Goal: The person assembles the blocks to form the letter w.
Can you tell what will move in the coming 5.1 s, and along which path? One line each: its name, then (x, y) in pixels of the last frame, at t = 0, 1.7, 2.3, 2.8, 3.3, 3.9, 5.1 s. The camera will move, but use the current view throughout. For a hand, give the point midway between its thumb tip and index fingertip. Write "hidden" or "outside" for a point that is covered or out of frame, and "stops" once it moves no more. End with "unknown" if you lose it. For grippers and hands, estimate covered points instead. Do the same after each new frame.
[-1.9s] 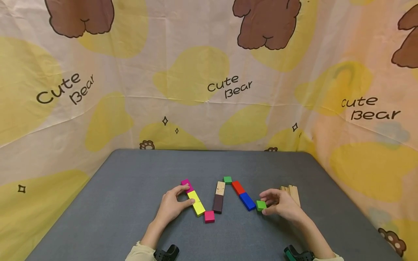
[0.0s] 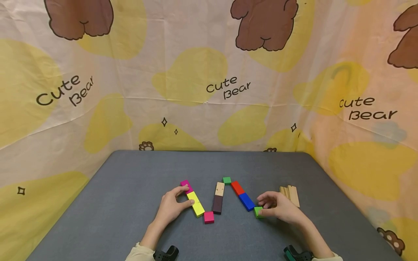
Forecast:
long pale wooden block: (294, 196) (294, 196) (293, 196) (294, 198) (294, 198) (293, 197) (285, 196)
right hand: (257, 207) (289, 197) (289, 198) (289, 199) (290, 197) (287, 195) (280, 195)

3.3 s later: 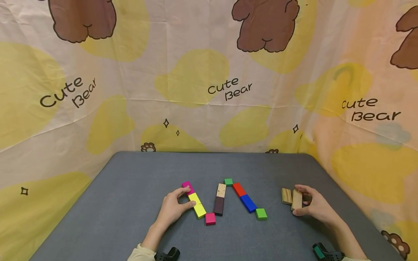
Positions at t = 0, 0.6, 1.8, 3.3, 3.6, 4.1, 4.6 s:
long pale wooden block: (297, 199) (295, 198) (287, 198) (279, 196) (277, 195) (270, 194) (267, 195)
right hand: (292, 199) (289, 197) (282, 196) (275, 195) (273, 195) (266, 194) (264, 194)

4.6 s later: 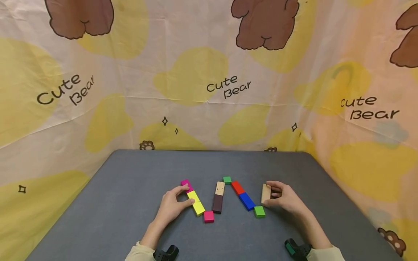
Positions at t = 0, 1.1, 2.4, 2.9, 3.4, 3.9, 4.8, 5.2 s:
short dark-grained wooden block: (284, 194) (284, 194) (284, 194) (284, 194) (284, 193) (283, 191) (273, 176) (265, 178)
right hand: (263, 193) (266, 189) (279, 191) (282, 194) (282, 194) (280, 190) (272, 175) (263, 177)

